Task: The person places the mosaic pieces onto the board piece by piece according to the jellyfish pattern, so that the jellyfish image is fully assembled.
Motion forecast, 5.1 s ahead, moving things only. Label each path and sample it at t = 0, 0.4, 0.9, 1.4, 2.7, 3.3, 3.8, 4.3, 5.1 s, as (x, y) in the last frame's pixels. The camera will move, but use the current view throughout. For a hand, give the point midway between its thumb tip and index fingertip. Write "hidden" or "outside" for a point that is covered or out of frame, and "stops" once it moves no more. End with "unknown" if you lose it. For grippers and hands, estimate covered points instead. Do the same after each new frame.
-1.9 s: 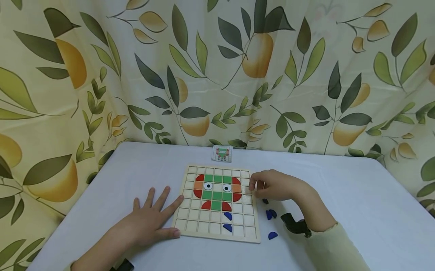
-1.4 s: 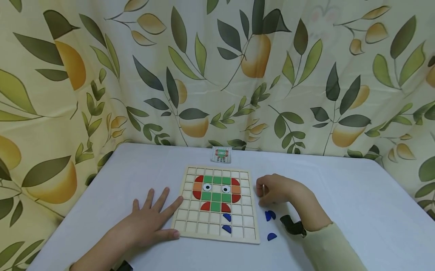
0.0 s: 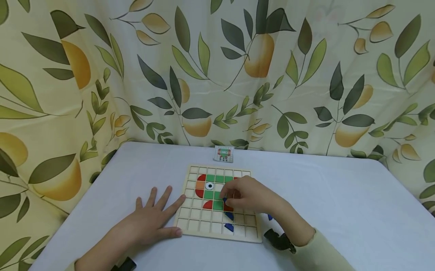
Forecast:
blue semicircle mosaic piece: (225, 200) (218, 214) (218, 214) (220, 217) (217, 216) stops
right hand: (231, 202) (223, 214) (224, 214) (232, 214) (227, 217) (226, 220) (230, 220) (228, 220) (242, 208)

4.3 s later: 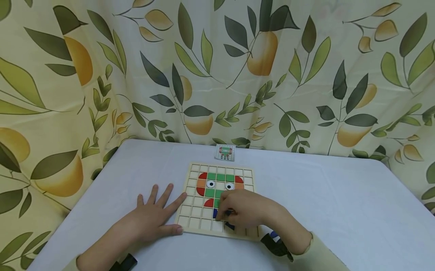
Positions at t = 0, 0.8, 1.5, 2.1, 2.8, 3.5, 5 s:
blue semicircle mosaic piece: hidden (272, 216) (272, 216) (262, 203) (250, 192) (215, 224) (214, 225)
right hand: (229, 219) (243, 206) (271, 206) (272, 206) (256, 194) (221, 225) (258, 195)

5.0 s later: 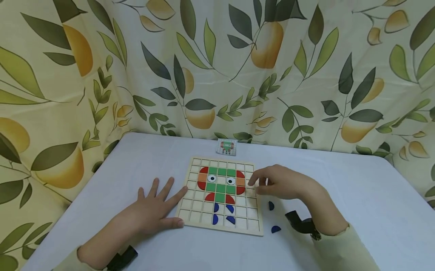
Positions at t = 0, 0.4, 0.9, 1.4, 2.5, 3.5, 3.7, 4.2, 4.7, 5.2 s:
blue semicircle mosaic piece: (271, 205) (271, 206) hidden hidden (219, 200) (205, 208) stops
right hand: (259, 191) (279, 200) (270, 198) (266, 194) (226, 197) (212, 206) (213, 204) (223, 206) (230, 199) (274, 216)

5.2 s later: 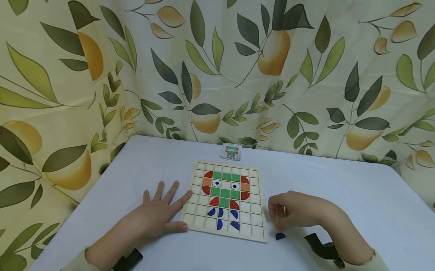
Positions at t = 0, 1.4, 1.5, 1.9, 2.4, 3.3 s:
blue semicircle mosaic piece: (280, 236) hidden hidden (259, 212) (236, 212) (208, 224)
right hand: (279, 222) (273, 209) (272, 208) (267, 208) (244, 211) (214, 223)

